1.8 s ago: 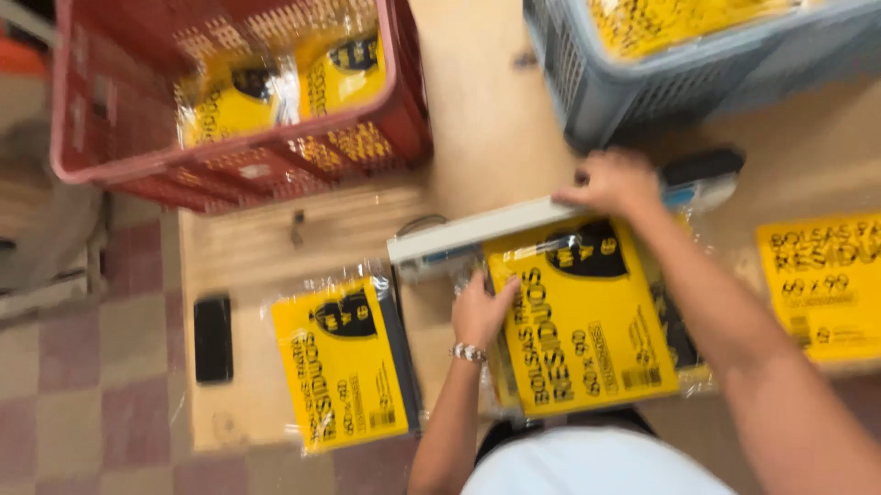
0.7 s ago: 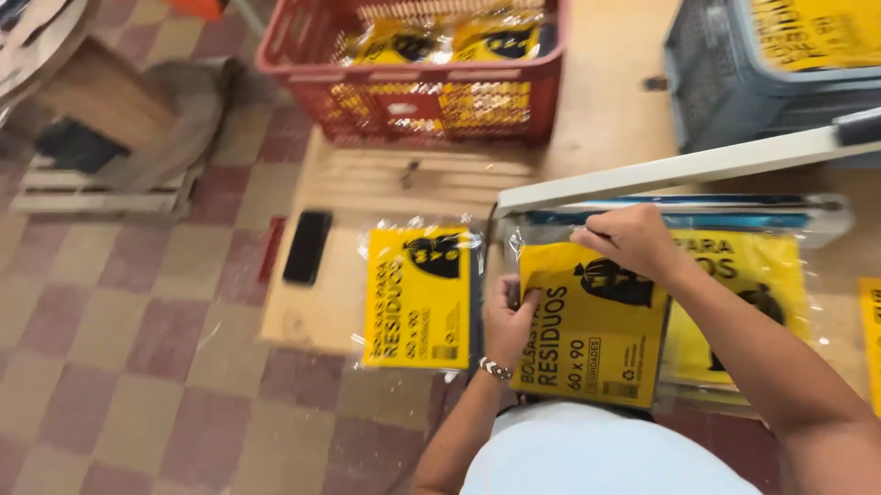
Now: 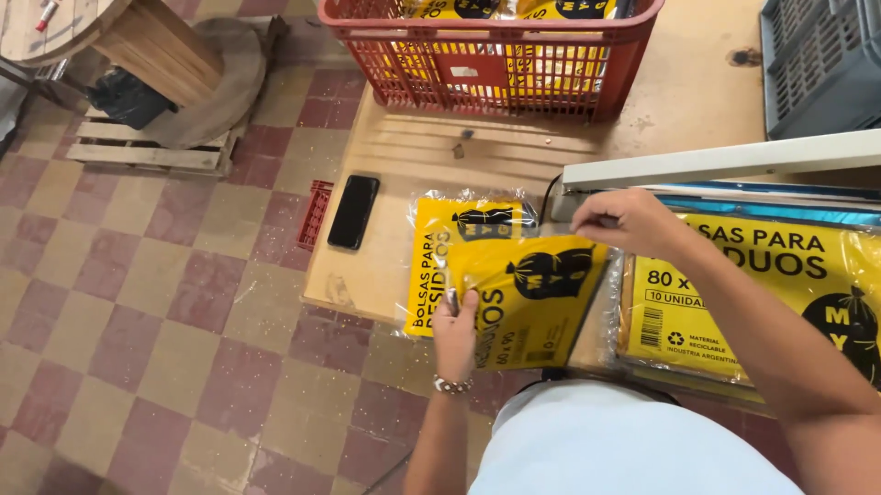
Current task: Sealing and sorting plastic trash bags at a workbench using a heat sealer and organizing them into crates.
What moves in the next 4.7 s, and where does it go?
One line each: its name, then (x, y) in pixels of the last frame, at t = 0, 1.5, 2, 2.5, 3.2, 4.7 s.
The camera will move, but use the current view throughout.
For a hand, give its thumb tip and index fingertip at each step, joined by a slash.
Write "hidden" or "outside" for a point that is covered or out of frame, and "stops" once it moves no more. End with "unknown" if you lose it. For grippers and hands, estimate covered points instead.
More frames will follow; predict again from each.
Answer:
white heat sealer lever arm: (736, 159) (736, 159) (736, 159) (736, 159) (736, 159) (765, 192)
yellow 60x90 trash bag pack: (526, 302) (556, 238) stops
yellow 60x90 trash bag pack: hidden outside outside (748, 233) (730, 318) (711, 306)
right hand: (580, 231)/(574, 224) outside outside outside (863, 296)/(863, 285) (757, 163)/(782, 178)

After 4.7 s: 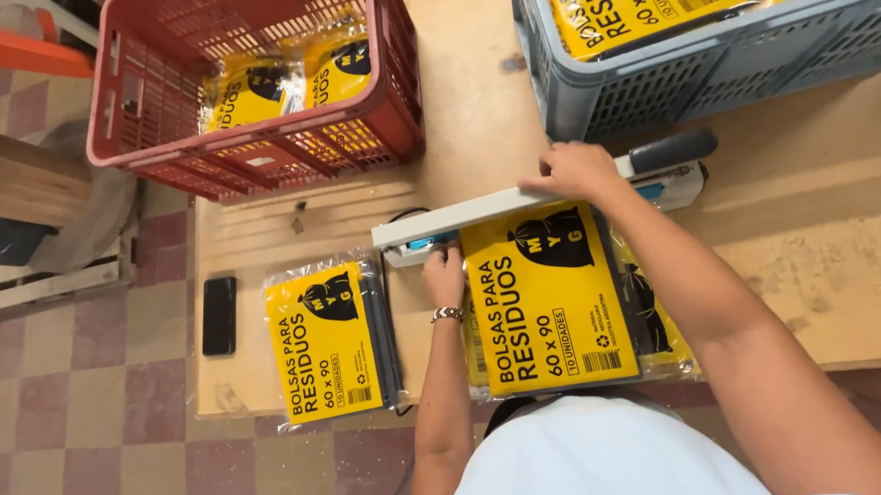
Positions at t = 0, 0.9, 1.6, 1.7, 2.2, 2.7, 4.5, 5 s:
white heat sealer lever arm: (544, 193) (532, 199) (526, 199) (523, 201) (530, 195) (548, 170) stops
yellow 60x90 trash bag pack: (551, 296) (552, 306) (547, 305) (547, 305) (549, 303) (557, 297) (320, 300) (333, 334)
yellow 60x90 trash bag pack: (633, 19) (633, 19) (633, 19) (633, 19) (633, 19) (633, 19) (633, 19) outside
left hand: (455, 247)/(458, 258) (476, 273)/(475, 290) (359, 275)/(430, 239) (361, 277)/(430, 242) (458, 265)/(449, 249) (476, 257)/(475, 259) (370, 315)/(335, 307) unknown
right hand: (513, 180)/(549, 179) (522, 190)/(554, 183) (517, 187)/(552, 180) (514, 188)/(549, 182) (519, 184)/(549, 177) (571, 186)/(571, 183) outside outside

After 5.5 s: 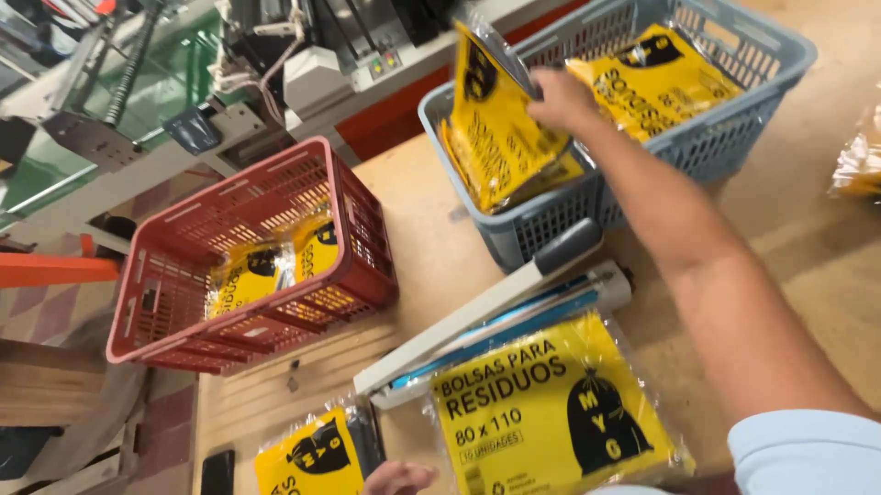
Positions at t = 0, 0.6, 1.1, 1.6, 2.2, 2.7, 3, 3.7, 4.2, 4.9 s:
white heat sealer lever arm: (482, 307) (482, 307) (482, 307) (482, 307) (506, 295) (510, 320) (514, 316) (520, 316) (517, 282) (483, 301)
yellow 60x90 trash bag pack: (502, 121) (478, 348) (545, 451) (533, 419) (536, 409) (536, 412) (537, 409) (536, 412) (535, 415) outside
right hand: (537, 109)/(530, 98) (611, 343)/(620, 328) (582, 410)/(589, 400) (561, 326)/(561, 328) (498, 307)/(511, 309) (484, 310)/(517, 304) (487, 311)/(514, 300) (489, 309)/(513, 296) (470, 319)/(466, 304) outside/(367, 464)

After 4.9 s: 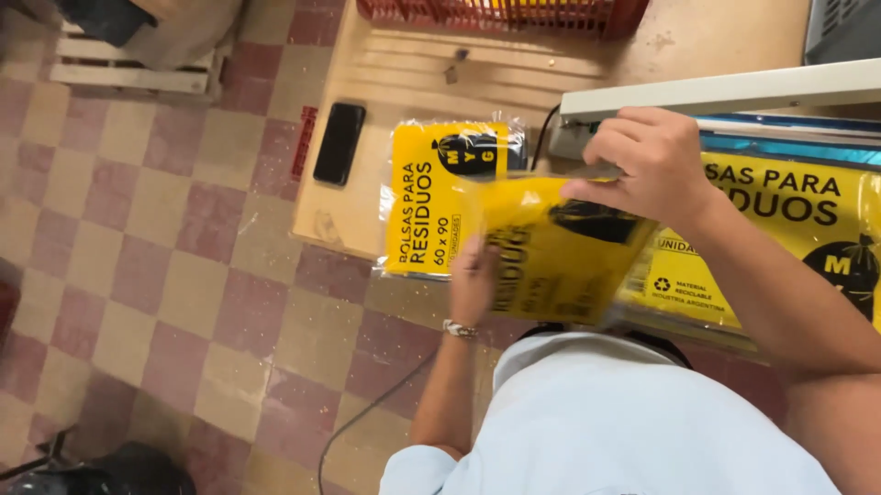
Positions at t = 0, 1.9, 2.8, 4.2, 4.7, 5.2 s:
white heat sealer lever arm: (736, 91) (736, 91) (736, 91) (736, 91) (859, 78) (784, 115)
yellow 60x90 trash bag pack: (562, 250) (575, 146) stops
yellow 60x90 trash bag pack: hidden outside (767, 273) (718, 236) (738, 234) (728, 235)
left hand: (500, 244)/(500, 237) (650, 180)/(651, 162) (683, 201)/(666, 203) (646, 147)/(633, 162) (650, 141)/(647, 168) (640, 146)/(638, 169)
right hand: (558, 188)/(600, 170) outside outside (845, 154)/(859, 155) (858, 31)/outside (805, 78)/(818, 103)

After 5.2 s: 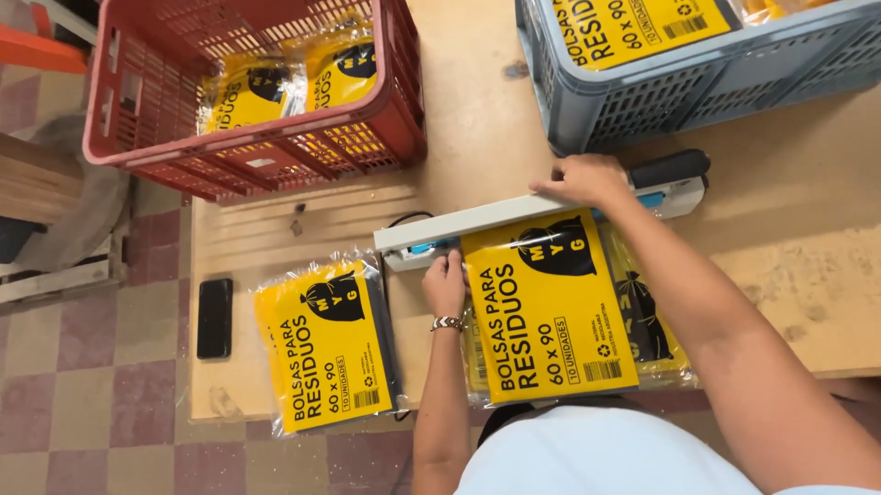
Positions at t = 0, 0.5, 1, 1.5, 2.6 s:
white heat sealer lever arm: (541, 203) (543, 200) (544, 203) (544, 201) (518, 166)
yellow 60x90 trash bag pack: (548, 305) (552, 304) (552, 305) (552, 308) (457, 375)
left hand: (455, 254)/(463, 271) (468, 266)/(472, 278) (468, 267)/(472, 280) (506, 277)/(485, 284) (431, 374)/(431, 370)
right hand: (530, 185)/(558, 190) (526, 191)/(561, 188) (527, 190)/(562, 191) (525, 184)/(555, 184) (386, 352)/(435, 337)

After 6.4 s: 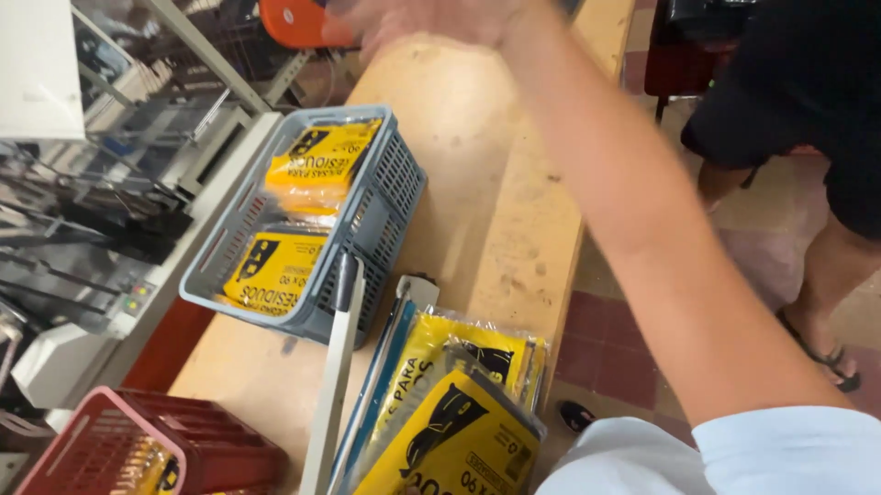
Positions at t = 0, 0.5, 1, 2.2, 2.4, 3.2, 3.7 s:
white heat sealer lever arm: (335, 378) (335, 378) (335, 378) (374, 380) (378, 382) (381, 378) (363, 369)
left hand: (406, 435)/(391, 429) (423, 470)/(411, 468) (400, 473)/(401, 483) (363, 488)/(381, 494) (371, 484)/(388, 493) (389, 488)/outside (380, 489)/outside
right hand: outside/(292, 12) (481, 269)/(462, 267) (404, 363)/(408, 363) (345, 390)/(368, 370) (347, 394)/(370, 369) (351, 394)/(374, 367) (334, 384)/(341, 369)

